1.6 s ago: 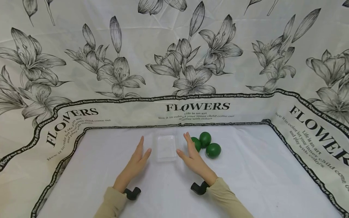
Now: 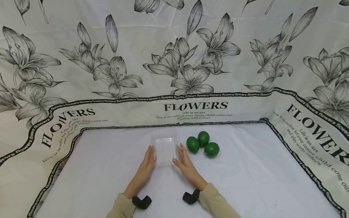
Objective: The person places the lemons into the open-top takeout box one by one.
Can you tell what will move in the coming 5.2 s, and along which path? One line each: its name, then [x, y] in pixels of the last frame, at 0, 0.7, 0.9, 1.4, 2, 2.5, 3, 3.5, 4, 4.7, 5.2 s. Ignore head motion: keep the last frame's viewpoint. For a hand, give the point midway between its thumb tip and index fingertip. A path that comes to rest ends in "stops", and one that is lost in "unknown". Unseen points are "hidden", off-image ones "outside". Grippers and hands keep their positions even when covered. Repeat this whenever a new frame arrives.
green lemon: [193, 144] [193, 144] [193, 144] [193, 144] [192, 145] [188, 145] [187, 146] [188, 147] [188, 147] [190, 140] [185, 128]
right hand: [183, 150] [184, 156] [188, 151] [197, 139] [195, 141] [192, 144] [190, 146] [191, 147] [190, 147] [193, 140] [188, 126]

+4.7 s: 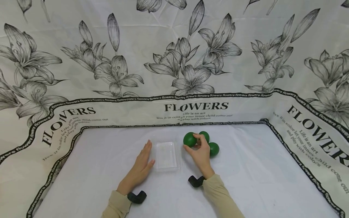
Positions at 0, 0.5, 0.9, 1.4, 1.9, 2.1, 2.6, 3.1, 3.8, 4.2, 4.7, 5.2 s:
green lemon: [190, 140] [185, 128] [174, 127] [164, 138] [160, 146] stops
right hand: [194, 140] [188, 126] [177, 125] [167, 136] [166, 141] [167, 141] [168, 143] [172, 138] [206, 127] [224, 132] [224, 142] [218, 146]

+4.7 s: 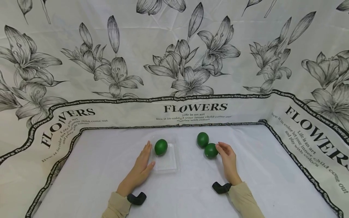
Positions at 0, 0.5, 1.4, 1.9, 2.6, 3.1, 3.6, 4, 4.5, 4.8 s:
green lemon: [211, 150] [212, 150] [212, 151] [214, 149] [211, 141] [197, 136] [181, 138] [174, 147] [171, 151] [171, 152]
right hand: [223, 143] [217, 147] [216, 148] [218, 147] [215, 138] [201, 134] [185, 136] [178, 145] [176, 150] [175, 152]

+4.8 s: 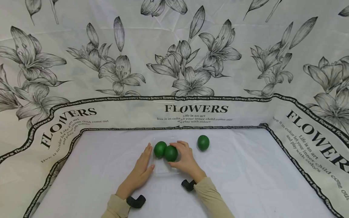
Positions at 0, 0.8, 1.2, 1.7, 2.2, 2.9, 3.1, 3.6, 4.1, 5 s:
right hand: [175, 153] [174, 154] [174, 154] [176, 150] [182, 144] [205, 133] [206, 135] [205, 140] [206, 141] [208, 141]

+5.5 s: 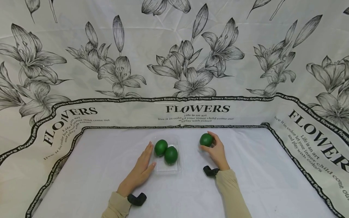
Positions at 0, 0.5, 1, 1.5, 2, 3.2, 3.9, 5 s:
green lemon: [206, 140] [203, 137] [198, 134] [183, 139] [173, 146] [163, 161] stops
right hand: [209, 138] [207, 135] [202, 132] [186, 137] [176, 145] [166, 162] [165, 160] [164, 159]

